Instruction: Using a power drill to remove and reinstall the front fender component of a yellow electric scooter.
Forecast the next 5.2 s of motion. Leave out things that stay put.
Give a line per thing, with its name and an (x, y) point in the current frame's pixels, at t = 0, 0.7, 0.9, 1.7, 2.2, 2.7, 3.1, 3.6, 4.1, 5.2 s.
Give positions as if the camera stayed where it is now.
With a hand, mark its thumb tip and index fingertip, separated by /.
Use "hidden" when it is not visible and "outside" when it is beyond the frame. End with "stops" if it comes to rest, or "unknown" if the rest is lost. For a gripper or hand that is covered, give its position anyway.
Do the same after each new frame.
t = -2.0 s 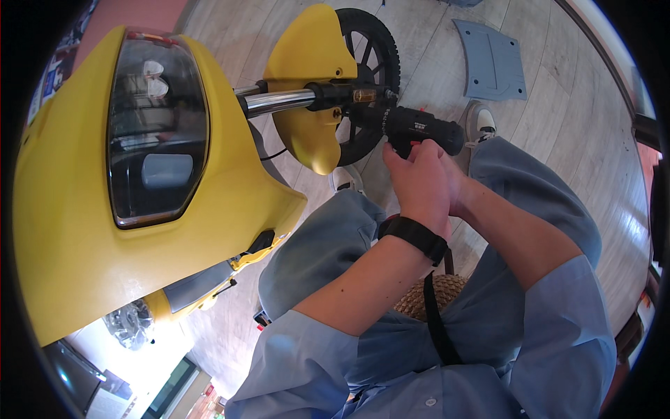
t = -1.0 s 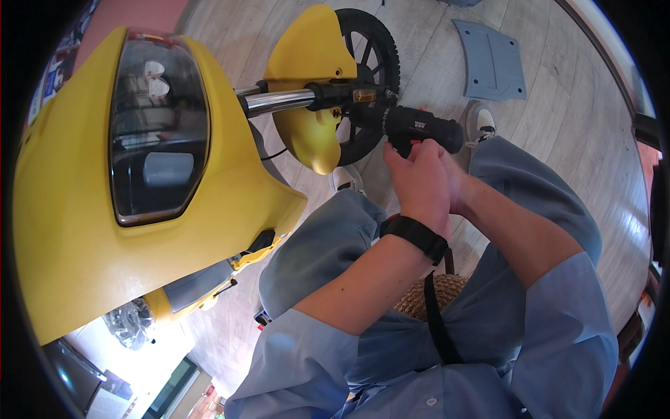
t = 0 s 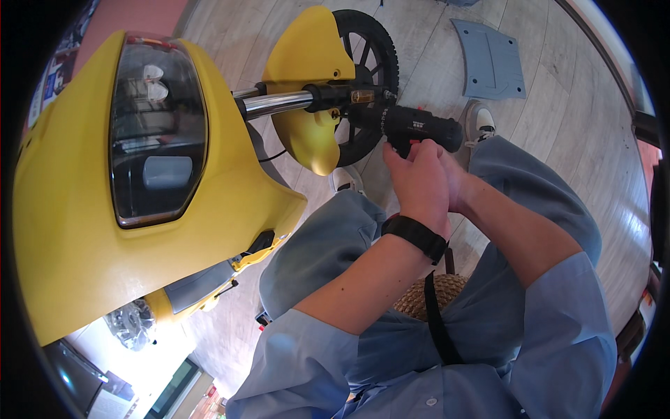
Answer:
black cordless power drill: (416, 128) (415, 127) (418, 127) (415, 127) (418, 138) (415, 136) (413, 131) (475, 80) (490, 8) outside
small metal screw: (335, 114) (335, 114) (335, 114) (335, 114) hidden hidden hidden hidden (344, 247) hidden
left hand: (428, 143)/(402, 138) (429, 144)/(395, 139) (432, 144)/(399, 139) (428, 143)/(396, 138) (323, 129)/(334, 126) (331, 116)/(340, 112) (334, 117)/(341, 113) (333, 113)/(338, 113) (324, 199)/(313, 185) (267, 347)/(265, 343)
right hand: (409, 149)/(396, 158) (410, 149)/(396, 157) (411, 149)/(397, 156) (411, 147)/(393, 155) (405, 151)/(393, 154) (402, 154)/(392, 154) (399, 152)/(393, 153) (459, 98)/(440, 94) (471, 19)/(453, 18) outside

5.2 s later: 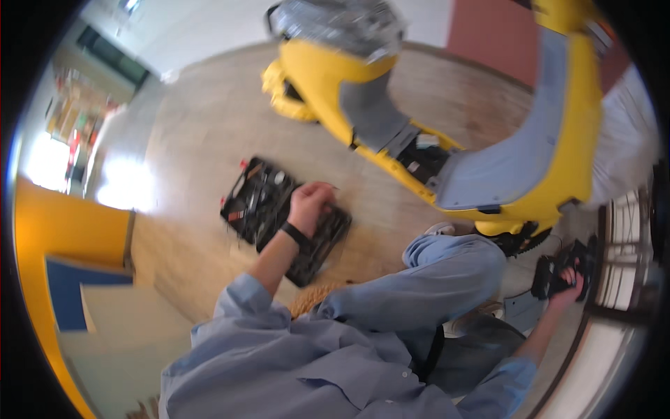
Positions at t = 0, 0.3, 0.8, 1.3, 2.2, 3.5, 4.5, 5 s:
black cordless power drill: (574, 264) (584, 304) (576, 349) (567, 350) (543, 280) (537, 262) stops
left hand: (327, 196)/(331, 193) (271, 262)/(271, 261) (309, 261)/(308, 265) (335, 233)/(332, 237) (533, 273)/(529, 275) (540, 268)/(531, 257) (539, 267)/(532, 261) (541, 267)/(537, 263)
right hand: (579, 273)/(578, 259) (589, 311)/(590, 299) (579, 358)/(583, 342) (569, 346)/(571, 339) (542, 273)/(536, 268) (533, 260)/(526, 253) (528, 260)/(521, 252) (530, 261)/(521, 248)

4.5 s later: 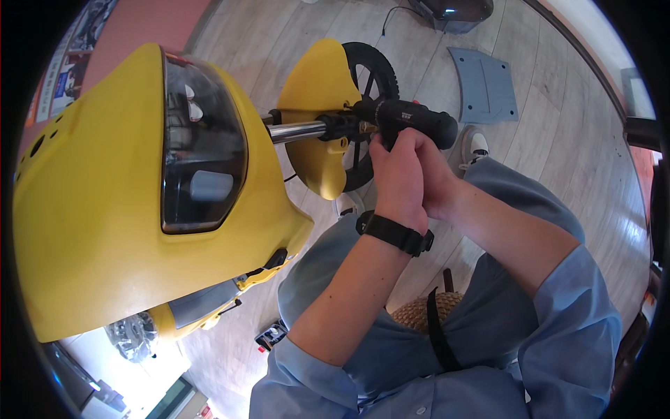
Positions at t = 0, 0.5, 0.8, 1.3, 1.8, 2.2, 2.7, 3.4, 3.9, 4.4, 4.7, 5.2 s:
black cordless power drill: (408, 123) (407, 122) (410, 119) (412, 121) (410, 117) (409, 102) stops
left hand: (414, 134)/(403, 128) (416, 133)/(409, 125) (420, 134)/(397, 126) (422, 135)/(393, 131) (411, 128)/(394, 129) (421, 120)/(407, 116) (420, 121)/(411, 116) (424, 123)/(400, 117) (424, 124)/(401, 119) (425, 123)/(407, 115) (424, 123)/(400, 118) (425, 121)/(402, 119)

